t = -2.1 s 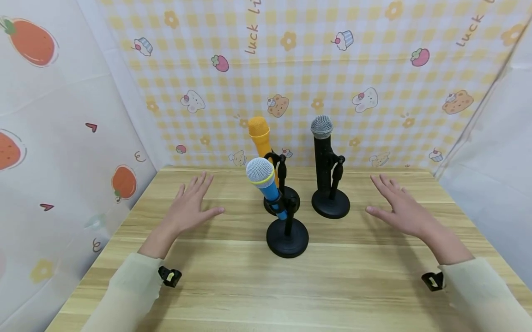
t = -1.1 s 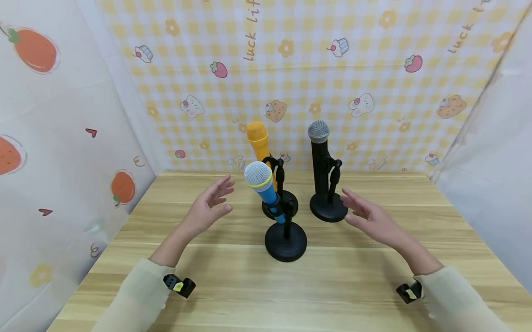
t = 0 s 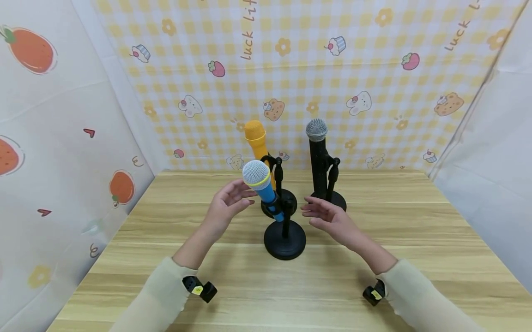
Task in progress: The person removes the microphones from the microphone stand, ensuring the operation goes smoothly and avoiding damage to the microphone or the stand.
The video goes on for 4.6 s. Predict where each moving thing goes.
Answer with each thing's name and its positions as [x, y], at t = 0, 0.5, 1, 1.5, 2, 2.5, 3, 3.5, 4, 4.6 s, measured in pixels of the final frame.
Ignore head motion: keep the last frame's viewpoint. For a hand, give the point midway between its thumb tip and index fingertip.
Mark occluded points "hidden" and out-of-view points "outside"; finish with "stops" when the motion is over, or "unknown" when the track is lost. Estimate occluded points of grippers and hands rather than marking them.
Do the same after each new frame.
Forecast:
blue microphone with white head: [264, 189] [264, 189] [264, 189] [265, 190] [265, 190] [264, 190] [256, 178] [252, 171] [243, 166] [224, 158]
left hand: [247, 191] [252, 189] [254, 189] [256, 188] [259, 186] [259, 186] [252, 177] [247, 172] [237, 164] [219, 158]
right hand: [305, 210] [293, 211] [285, 216] stops

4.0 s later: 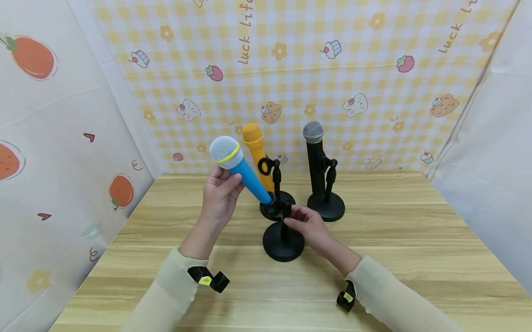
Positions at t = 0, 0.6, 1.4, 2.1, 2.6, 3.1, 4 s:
blue microphone with white head: [240, 168] [222, 161] [212, 176] [198, 192] [183, 208] [169, 219] [150, 234]
left hand: [234, 166] [217, 160] [206, 170] [190, 185] [177, 200] [163, 209] [145, 225]

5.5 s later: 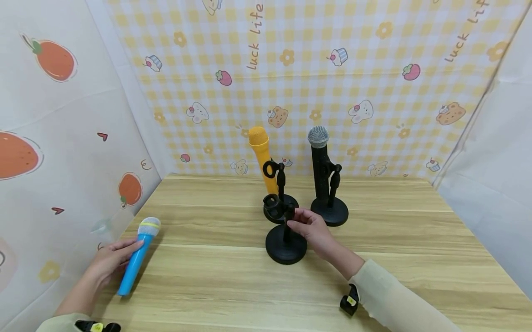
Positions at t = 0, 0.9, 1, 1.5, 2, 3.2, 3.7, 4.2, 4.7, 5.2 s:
black microphone stand with open clip: [287, 234] [287, 235] [287, 235] [287, 235] [287, 235] [286, 234] [283, 230] [270, 228] [254, 221] [246, 214]
right hand: [285, 220] [285, 220] [285, 220] [285, 221] [285, 220] [284, 220] [281, 215] [266, 213] [249, 206] [240, 198]

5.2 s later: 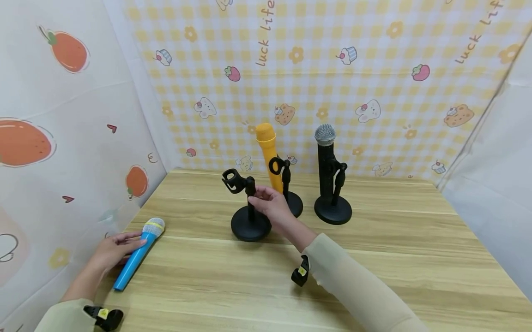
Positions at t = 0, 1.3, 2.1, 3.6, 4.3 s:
black microphone stand with open clip: [251, 209] [236, 195] stops
right hand: [245, 194] [229, 181] [228, 181] [230, 183] [233, 184]

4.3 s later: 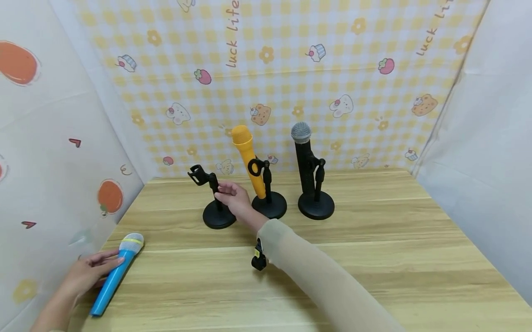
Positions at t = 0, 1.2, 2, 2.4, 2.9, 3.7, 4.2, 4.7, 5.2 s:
right hand: [212, 189] [222, 195] [247, 189] [261, 180] [271, 173] [267, 172] stops

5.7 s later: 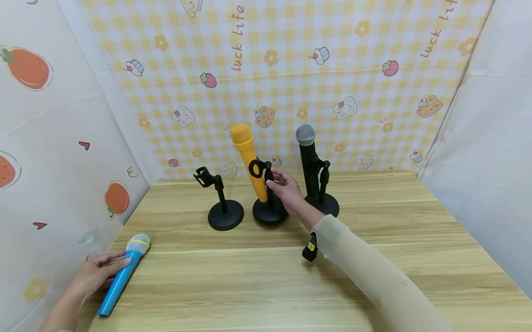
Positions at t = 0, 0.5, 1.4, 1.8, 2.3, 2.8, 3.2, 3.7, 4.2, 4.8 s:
orange microphone with black stand: [258, 174] [260, 177] [268, 186] [269, 192] [272, 200] [273, 206] [272, 211] [272, 213] stops
right hand: [265, 175] [268, 178] [276, 188] [278, 195] [281, 203] [282, 209] [281, 214] [282, 217] stops

